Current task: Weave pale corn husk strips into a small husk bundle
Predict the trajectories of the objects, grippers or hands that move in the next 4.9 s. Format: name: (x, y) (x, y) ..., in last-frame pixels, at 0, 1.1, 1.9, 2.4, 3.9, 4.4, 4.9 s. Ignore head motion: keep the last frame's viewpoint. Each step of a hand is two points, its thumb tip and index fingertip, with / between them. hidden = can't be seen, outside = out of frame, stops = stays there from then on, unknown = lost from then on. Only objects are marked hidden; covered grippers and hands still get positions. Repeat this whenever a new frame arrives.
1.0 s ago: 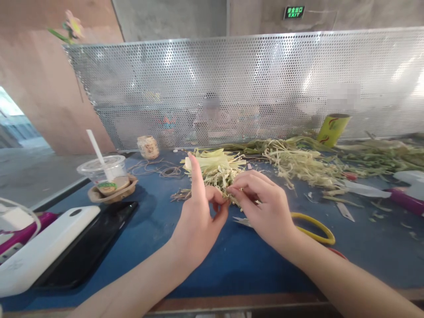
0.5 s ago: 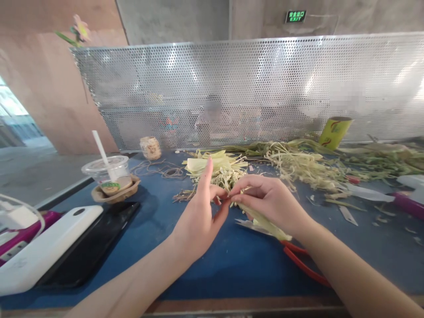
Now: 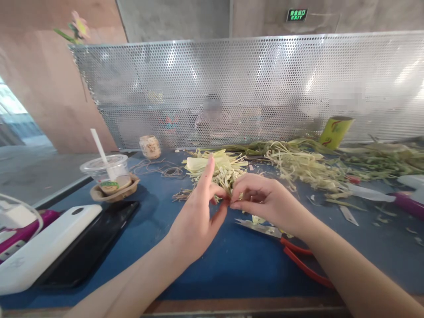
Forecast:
small bundle of pale corn husk strips: (255, 216) (267, 228) (253, 213) (234, 197) (238, 202) (240, 208) (241, 209)
left hand: (223, 203)/(216, 156) (225, 219)/(237, 200) (227, 201)/(218, 157) (225, 192)/(202, 164) (225, 199)/(201, 158) (228, 208)/(202, 149) (229, 206)/(219, 168)
right hand: (233, 205)/(235, 207) (240, 217)/(243, 214) (246, 193)/(239, 197) (233, 203)/(231, 195) (242, 200)/(235, 202) (239, 198)/(244, 190) (238, 199)/(243, 192)

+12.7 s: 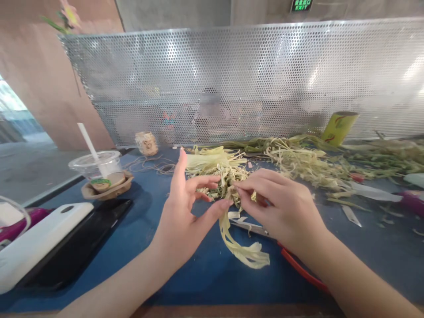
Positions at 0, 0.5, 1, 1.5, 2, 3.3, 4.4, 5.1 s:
small bundle of pale corn husk strips: (228, 228) (211, 209) (213, 212) (207, 202) (209, 198) (219, 187) (220, 205) (226, 196)
left hand: (226, 200)/(185, 148) (216, 197)/(195, 148) (218, 201)/(209, 158) (205, 189)/(211, 157) (214, 189)/(215, 170) (211, 180)/(216, 191) (202, 193)/(209, 157) (224, 203)/(200, 181)
right hand: (243, 191)/(237, 194) (235, 191)/(225, 187) (230, 201)/(232, 199) (242, 183)/(234, 187) (261, 172)/(248, 172) (221, 188)/(225, 191) (226, 190)/(221, 192) (230, 183)/(224, 171)

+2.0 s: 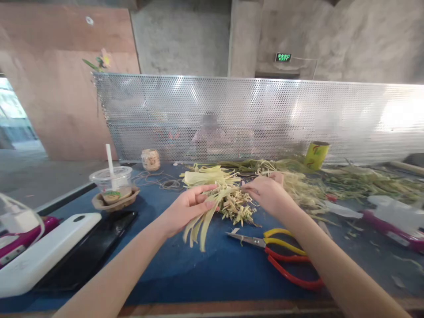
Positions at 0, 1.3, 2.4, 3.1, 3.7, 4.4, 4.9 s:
small bundle of pale corn husk strips: (211, 210) (220, 200) (221, 213) (225, 207) (226, 206) (233, 215) (228, 214)
left hand: (216, 202)/(217, 187) (214, 195)/(217, 204) (208, 204)/(215, 178) (223, 213)/(205, 195) (218, 222)/(224, 192) (224, 216)/(212, 181) (223, 210)/(201, 177)
right hand: (251, 190)/(242, 190) (221, 201)/(224, 204) (226, 201)/(222, 204) (228, 197)/(223, 188) (233, 199)/(231, 200) (224, 212)/(221, 213) (225, 208)/(223, 208)

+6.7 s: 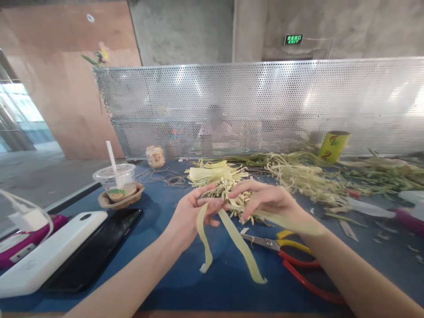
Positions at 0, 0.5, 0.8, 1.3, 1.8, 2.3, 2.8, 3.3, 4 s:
small bundle of pale corn husk strips: (224, 216) (222, 214) (228, 210) (228, 210) (226, 213) (221, 210) (224, 214) (231, 221) (233, 226)
left hand: (224, 201)/(215, 187) (221, 199)/(211, 185) (226, 204)/(214, 183) (228, 206)/(214, 183) (232, 214)/(213, 188) (232, 214)/(222, 186) (232, 213)/(216, 182) (243, 223)/(232, 196) (255, 243)/(244, 216)
right hand: (250, 208)/(243, 222) (230, 223)/(222, 218) (232, 197)/(236, 205) (231, 201)/(242, 237) (246, 216)/(232, 224) (242, 208)/(223, 211) (240, 192)/(241, 207) (230, 197)/(227, 199) (222, 200)/(220, 194)

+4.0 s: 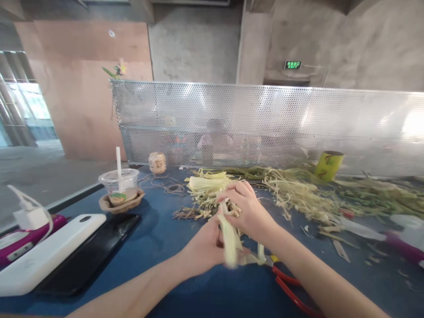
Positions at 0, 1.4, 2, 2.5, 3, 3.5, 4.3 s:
small bundle of pale corn husk strips: (229, 237) (230, 236) (226, 231) (222, 224) (221, 258) (230, 243) (218, 256)
left hand: (249, 255)/(240, 228) (241, 252)/(231, 212) (235, 244)/(233, 246) (231, 227)/(227, 222) (238, 253)/(236, 244) (234, 246)/(234, 231) (236, 264)/(237, 260)
right hand: (220, 211)/(219, 205) (229, 203)/(233, 210) (223, 210)/(236, 231) (230, 203)/(234, 205) (219, 248)/(206, 243) (236, 226)/(222, 232) (220, 246)/(222, 247)

